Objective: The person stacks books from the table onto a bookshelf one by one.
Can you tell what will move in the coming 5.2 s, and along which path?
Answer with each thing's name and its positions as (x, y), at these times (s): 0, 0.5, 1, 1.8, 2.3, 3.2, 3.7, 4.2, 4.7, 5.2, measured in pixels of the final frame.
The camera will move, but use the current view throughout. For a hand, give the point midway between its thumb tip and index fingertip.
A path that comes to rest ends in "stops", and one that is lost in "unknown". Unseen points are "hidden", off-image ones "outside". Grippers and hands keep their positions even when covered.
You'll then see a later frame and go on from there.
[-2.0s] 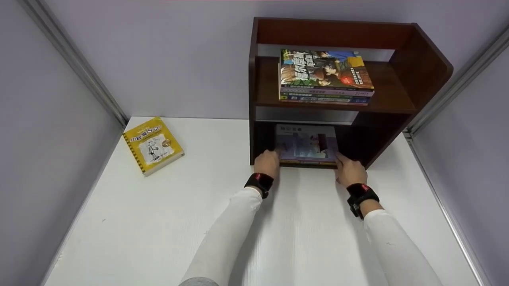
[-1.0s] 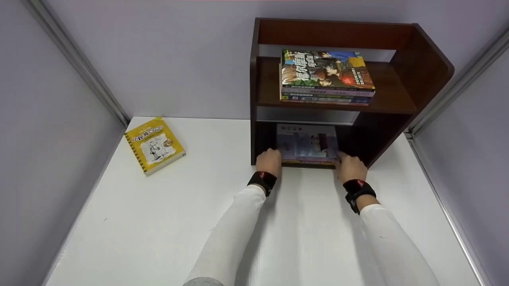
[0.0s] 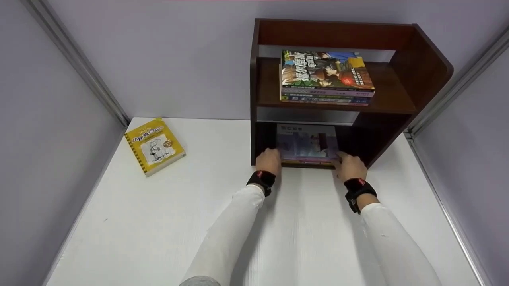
yellow Wimpy Kid book: (155, 146) (155, 146) (155, 146) (155, 146) (154, 147) (161, 153) (167, 155) (190, 166) (224, 183) (261, 197)
left hand: (276, 160) (280, 150) (257, 155) (172, 157) (168, 160) (168, 164) (169, 166) (188, 175) (223, 194) (263, 210)
right hand: (333, 155) (337, 153) (328, 160) (316, 178) (311, 181) (308, 183) (310, 185) (311, 185) (296, 193) (291, 196)

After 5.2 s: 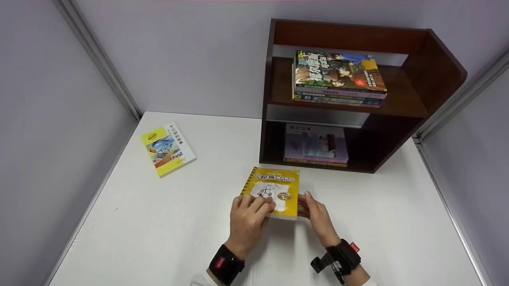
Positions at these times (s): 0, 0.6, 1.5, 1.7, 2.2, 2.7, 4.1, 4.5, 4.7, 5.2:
yellow Wimpy Kid book: (270, 192) (286, 196) (287, 198) (284, 204) (282, 205) (286, 194) (299, 178) (309, 174) (317, 163) (341, 121)
left hand: (272, 206) (284, 217) (266, 185) (262, 177) (262, 187) (252, 179) (264, 181) (274, 177) (279, 169) (293, 129)
right hand: (299, 194) (302, 196) (304, 200) (301, 205) (304, 206) (314, 201) (327, 194) (340, 187) (351, 177) (378, 140)

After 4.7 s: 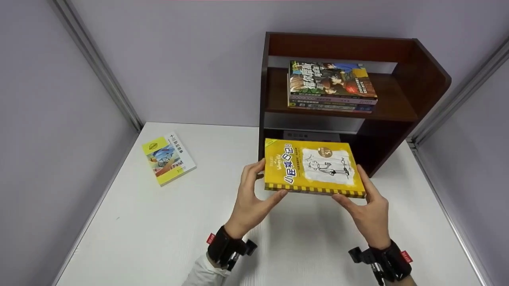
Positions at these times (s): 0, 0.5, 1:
yellow Wimpy Kid book: (313, 167) (333, 126) hidden
left hand: (276, 174) (288, 135) unknown
right hand: (346, 180) (370, 143) unknown

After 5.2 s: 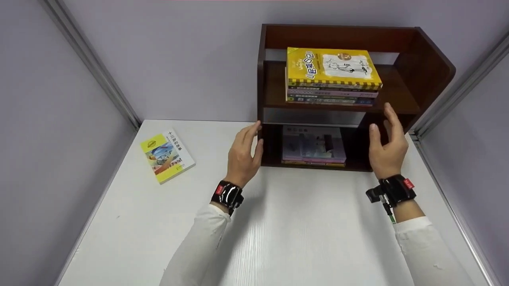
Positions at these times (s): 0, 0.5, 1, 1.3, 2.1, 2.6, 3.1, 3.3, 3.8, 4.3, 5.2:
yellow and white book with colorful illustration: (168, 156) (168, 156) (168, 155) (171, 159) (181, 168) (185, 167) (189, 170) (198, 168) (228, 173) (275, 184) (295, 206)
left hand: (259, 131) (217, 150) (195, 164) (196, 171) (196, 182) (193, 180) (193, 181) (193, 181) (214, 189) (259, 201) (296, 227)
right hand: (377, 116) (342, 162) (322, 197) (321, 198) (317, 202) (320, 203) (322, 206) (321, 208) (312, 208) (300, 207) (304, 208)

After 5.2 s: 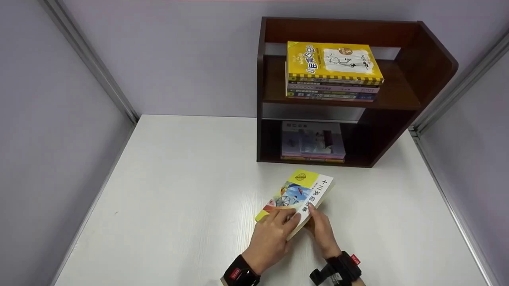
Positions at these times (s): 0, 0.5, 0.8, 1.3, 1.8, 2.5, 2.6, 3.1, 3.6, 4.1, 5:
yellow and white book with colorful illustration: (295, 203) (301, 201) (308, 199) (302, 201) (295, 211) (288, 195) (287, 193) (287, 189) (297, 186) (307, 177) (316, 151)
left hand: (295, 222) (299, 232) (299, 230) (282, 193) (285, 199) (255, 185) (252, 184) (250, 185) (266, 191) (277, 185) (287, 157)
right hand: (304, 204) (306, 207) (314, 203) (315, 204) (305, 211) (318, 200) (317, 201) (323, 198) (326, 199) (334, 190) (340, 159)

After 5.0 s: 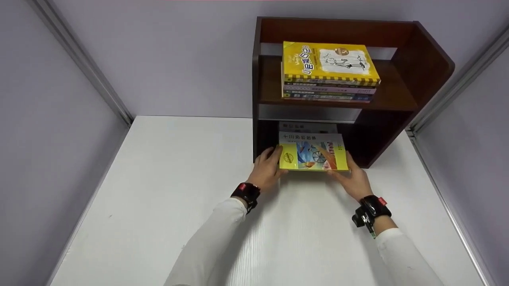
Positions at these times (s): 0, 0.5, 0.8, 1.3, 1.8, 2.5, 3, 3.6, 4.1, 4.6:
yellow and white book with colorful illustration: (313, 152) (311, 148) (312, 146) (311, 142) stops
left hand: (283, 158) (285, 155) (285, 154) (285, 150) (284, 147) (278, 147) (278, 147) (279, 148) (279, 151) unknown
right hand: (337, 160) (337, 155) (340, 155) (343, 154) (341, 151) stops

